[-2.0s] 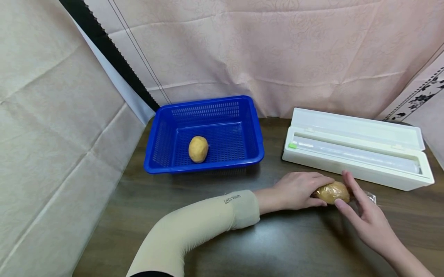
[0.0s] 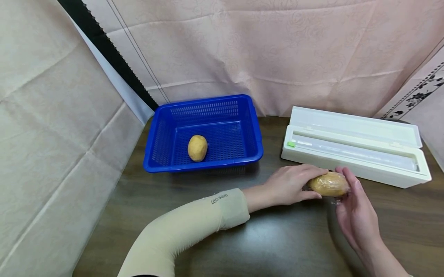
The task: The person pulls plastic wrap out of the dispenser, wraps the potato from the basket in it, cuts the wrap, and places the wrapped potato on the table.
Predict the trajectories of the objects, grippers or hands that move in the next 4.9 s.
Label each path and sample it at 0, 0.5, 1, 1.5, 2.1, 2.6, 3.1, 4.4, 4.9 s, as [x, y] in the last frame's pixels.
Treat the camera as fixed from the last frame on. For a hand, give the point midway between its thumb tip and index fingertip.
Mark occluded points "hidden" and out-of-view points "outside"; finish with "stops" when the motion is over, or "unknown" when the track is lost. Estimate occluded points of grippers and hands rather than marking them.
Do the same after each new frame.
plastic-wrapped potato: [328, 184] [328, 184] [326, 184] [320, 185] [316, 186] [315, 186] [313, 184] [311, 177] [309, 175]
left hand: [325, 185] [323, 185] [321, 185] [315, 185] [311, 186] [309, 185] [304, 183] [294, 169] [291, 167]
right hand: [348, 175] [345, 174] [339, 175] [338, 176] [324, 187] [319, 187] [318, 187] [319, 182] [316, 180]

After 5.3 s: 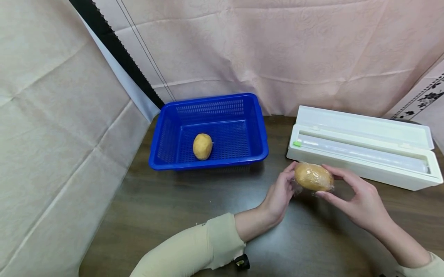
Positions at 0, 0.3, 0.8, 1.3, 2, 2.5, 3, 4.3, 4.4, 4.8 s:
plastic-wrapped potato: [314, 177] [311, 177] [305, 180] [304, 181] [300, 182] [288, 183] [263, 187] [242, 190] [241, 190] [243, 201]
left hand: [294, 165] [295, 165] [294, 164] [292, 164] [285, 165] [266, 174] [235, 182] [224, 191] [225, 190] [239, 190]
right hand: [321, 182] [319, 182] [312, 185] [311, 185] [307, 186] [293, 185] [267, 186] [244, 188] [244, 188] [259, 191]

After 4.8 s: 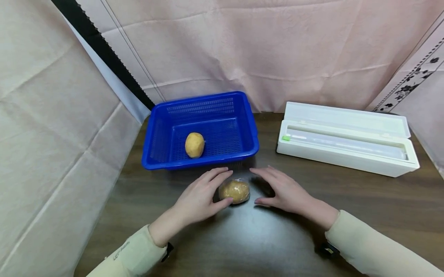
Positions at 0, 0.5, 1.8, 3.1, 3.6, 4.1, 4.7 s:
left hand: [232, 185] [259, 173] [311, 147] [303, 144] stops
right hand: [251, 185] [278, 179] [369, 159] [381, 161] [384, 161] stops

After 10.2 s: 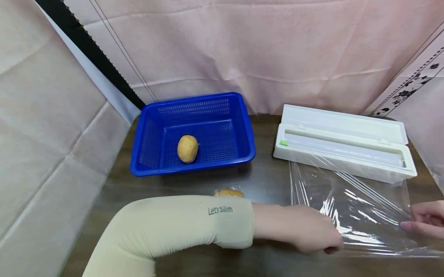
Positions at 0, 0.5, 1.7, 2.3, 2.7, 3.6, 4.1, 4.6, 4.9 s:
sheet of clear plastic wrap: [351, 208] [354, 209] [337, 207] [336, 210] [334, 210] [330, 209] stops
left hand: [316, 244] [325, 248] [291, 227] [294, 228] [294, 227] [288, 215] [265, 192] [236, 164] [217, 147]

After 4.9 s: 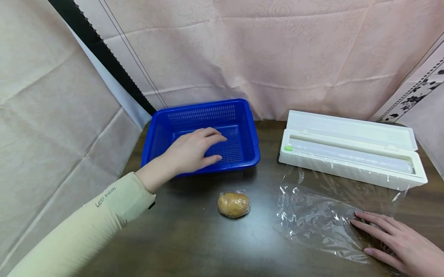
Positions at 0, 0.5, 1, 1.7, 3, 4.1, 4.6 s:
yellow potato: [195, 152] [195, 152] [195, 152] [195, 153] [197, 140] [243, 142] [287, 163]
left hand: [223, 150] [203, 142] [198, 138] [197, 138] [204, 137] [253, 141] [295, 165]

